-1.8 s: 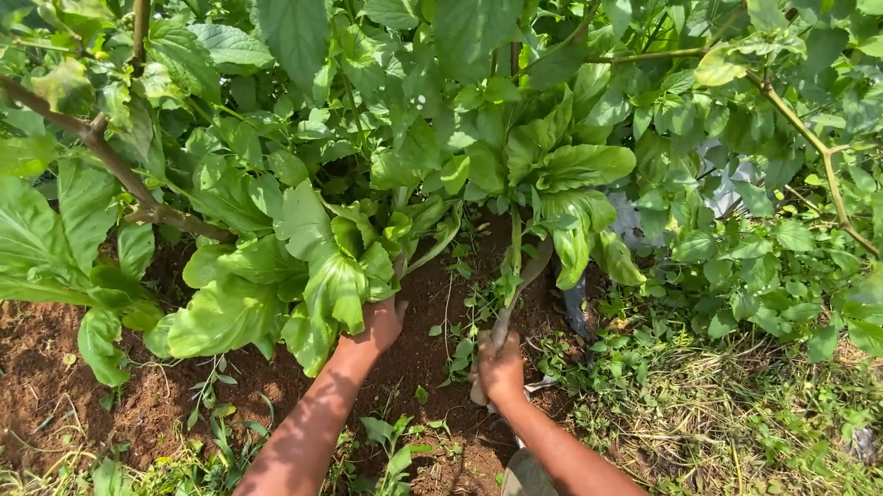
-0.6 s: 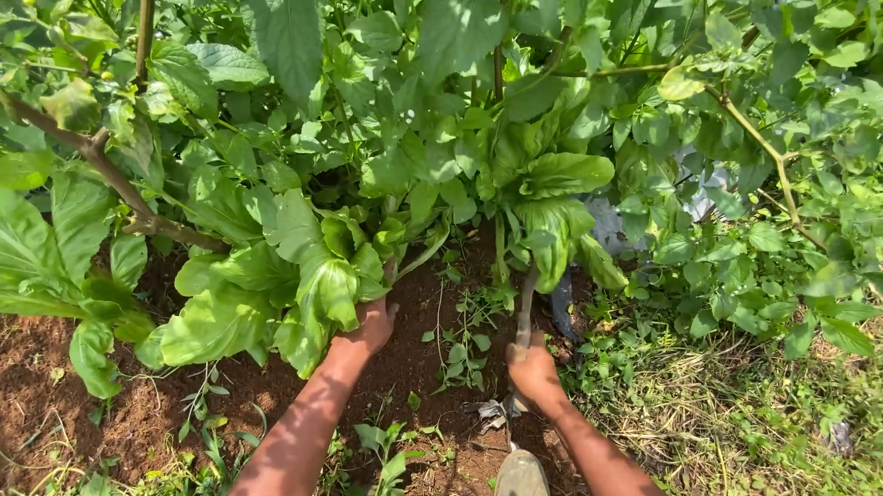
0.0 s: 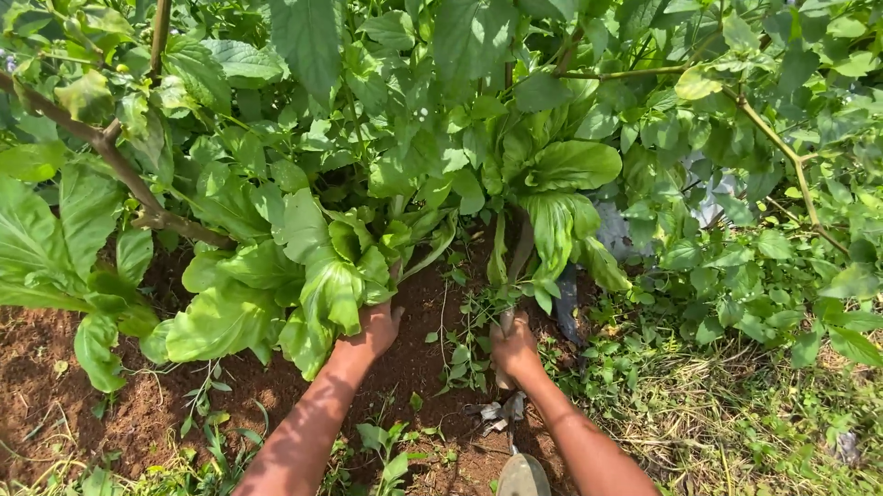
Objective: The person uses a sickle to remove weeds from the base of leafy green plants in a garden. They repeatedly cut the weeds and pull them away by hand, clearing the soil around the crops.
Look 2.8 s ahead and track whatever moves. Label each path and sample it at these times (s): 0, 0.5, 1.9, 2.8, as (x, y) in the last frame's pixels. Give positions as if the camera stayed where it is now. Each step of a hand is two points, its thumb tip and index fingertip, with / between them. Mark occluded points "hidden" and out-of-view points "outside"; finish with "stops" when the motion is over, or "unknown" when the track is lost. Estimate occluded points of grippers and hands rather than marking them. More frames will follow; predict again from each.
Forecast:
curved sickle: (509, 296) (509, 299) (516, 325) (509, 325)
left hand: (424, 313)/(401, 266) (424, 310)/(401, 262) (428, 281)/(453, 305) (425, 294)/(442, 320)
right hand: (487, 333)/(496, 339) (510, 345)/(513, 329) (507, 370)/(510, 354) (509, 375)/(509, 369)

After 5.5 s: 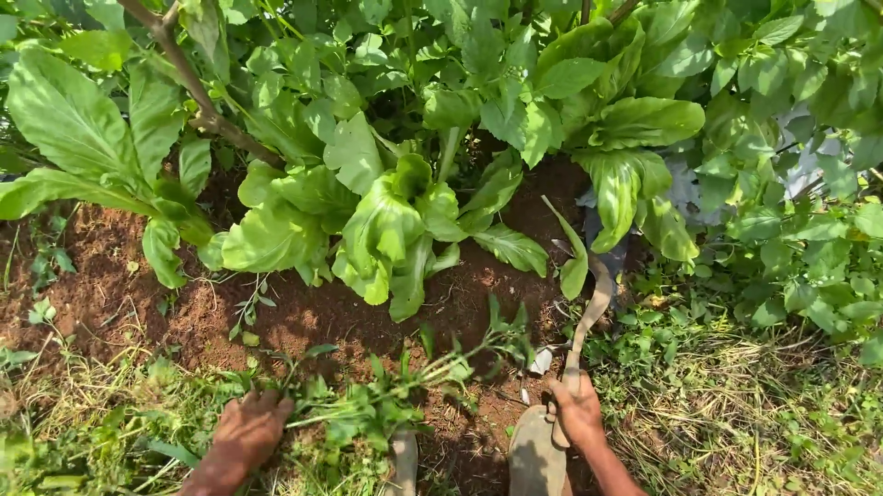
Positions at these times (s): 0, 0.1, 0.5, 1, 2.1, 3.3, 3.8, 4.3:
curved sickle: (581, 335) (581, 334) (584, 332) (582, 323) (522, 303) (511, 313) (503, 316) (528, 292)
long leafy weed stalk bunch: (393, 389) (407, 411) (434, 391) stops
narrow pale green leaf: (574, 259) (574, 259) (574, 259) (574, 259) (574, 259) (503, 238) (334, 355) (334, 355)
broad ribbed green leaf: (512, 249) (512, 249) (512, 249) hidden (435, 273) hidden hidden hidden
left hand: (270, 416)/(285, 408) (269, 407)/(284, 403) (465, 344)/(500, 321) (397, 253)/(442, 215) (474, 321)/(465, 300) unknown
right hand: (549, 382)/(555, 378) (550, 383)/(556, 382) (555, 382)/(560, 381) (550, 382)/(556, 378) (511, 367)/(521, 344) (504, 381)/(524, 348) (504, 383)/(523, 352) (523, 342)/(543, 322)

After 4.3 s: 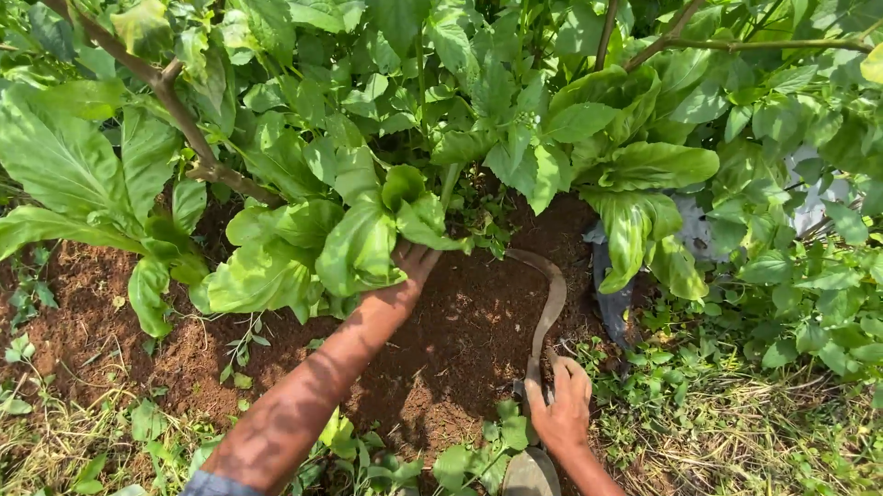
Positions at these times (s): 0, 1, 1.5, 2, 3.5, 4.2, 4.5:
curved sickle: (538, 338) (533, 276) stops
left hand: (460, 325)/(467, 226) (412, 265)/(435, 217) (384, 255)/(409, 233) (393, 247)/(409, 208) (404, 286)/(418, 257) (392, 270)/(407, 258) (384, 282)/(392, 288)
right hand: (529, 381)/(549, 359) (435, 257)/(432, 245) (439, 262)/(445, 260) (448, 241)/(464, 237) (435, 233)/(451, 198) (444, 229)/(443, 205) (438, 255)/(430, 224)

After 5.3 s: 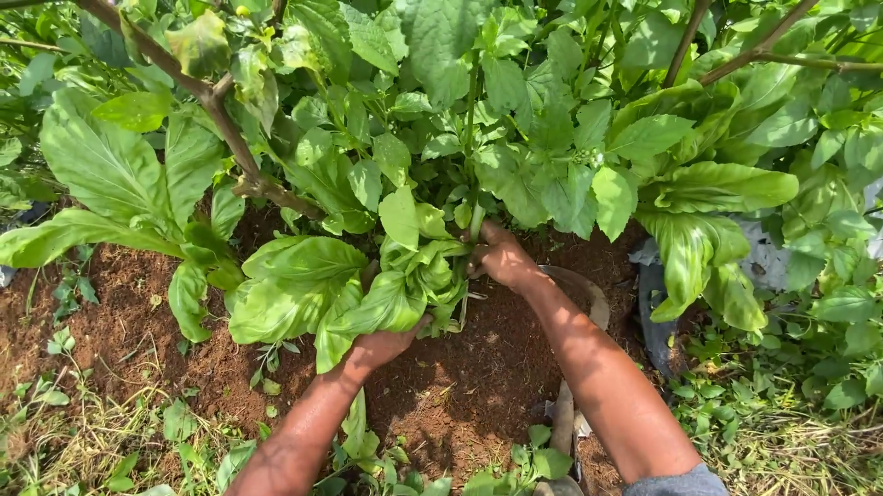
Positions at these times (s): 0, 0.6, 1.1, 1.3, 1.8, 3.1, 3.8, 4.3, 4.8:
curved sickle: (599, 314) (599, 314) (599, 314) (599, 314) (599, 314) (599, 314) (599, 314) (578, 367) (621, 351)
wilted leaf with pale stem: hidden hidden (454, 193) (478, 234) (391, 433) (391, 433) (391, 433) (391, 433) hidden
small handful of weeds: hidden hidden hidden hidden (447, 312) (411, 270) (378, 449) hidden hidden
left hand: (402, 328)/(419, 292) (417, 322)/(395, 283) (424, 298)/(379, 305) (417, 299)/(381, 298) (444, 277)/(417, 283) (388, 278)/(376, 246) (377, 280)/(369, 266) (472, 362)/(490, 355) (462, 241)/(463, 207)
right hand: (473, 250)/(464, 232) (484, 266)/(462, 238) (496, 259)/(498, 271) (479, 295)/(480, 302) (454, 322)/(450, 298) (410, 278)/(426, 266) (401, 416)/(372, 427) (547, 404)/(584, 389) (567, 393)/(576, 390)

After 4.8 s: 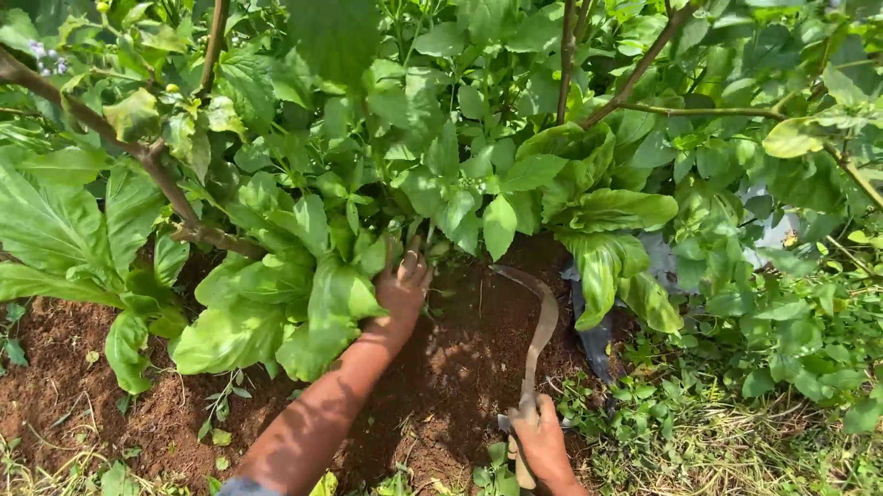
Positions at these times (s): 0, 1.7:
curved sickle: (534, 353) (523, 379)
left hand: (407, 269)/(405, 238) (319, 378)/(307, 286)
right hand: (514, 404)/(523, 401) (513, 391)/(538, 368)

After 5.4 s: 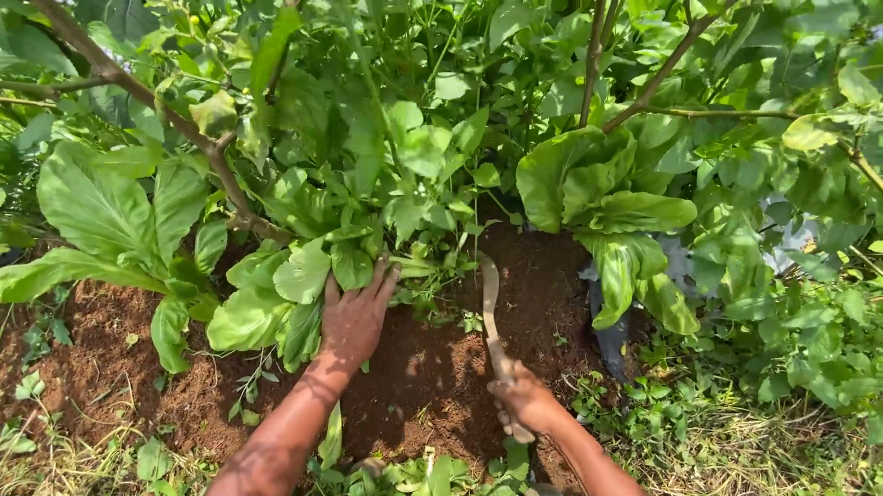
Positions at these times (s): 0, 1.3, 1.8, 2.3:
curved sickle: (494, 342) (477, 321) (482, 324) (503, 321)
left hand: (370, 311)/(400, 268) (374, 302)/(391, 266) (334, 274)/(361, 261) (363, 322)/(387, 267)
right hand: (491, 384)/(494, 386) (531, 352)/(537, 335) (550, 343)/(549, 336) (556, 377)/(558, 360)

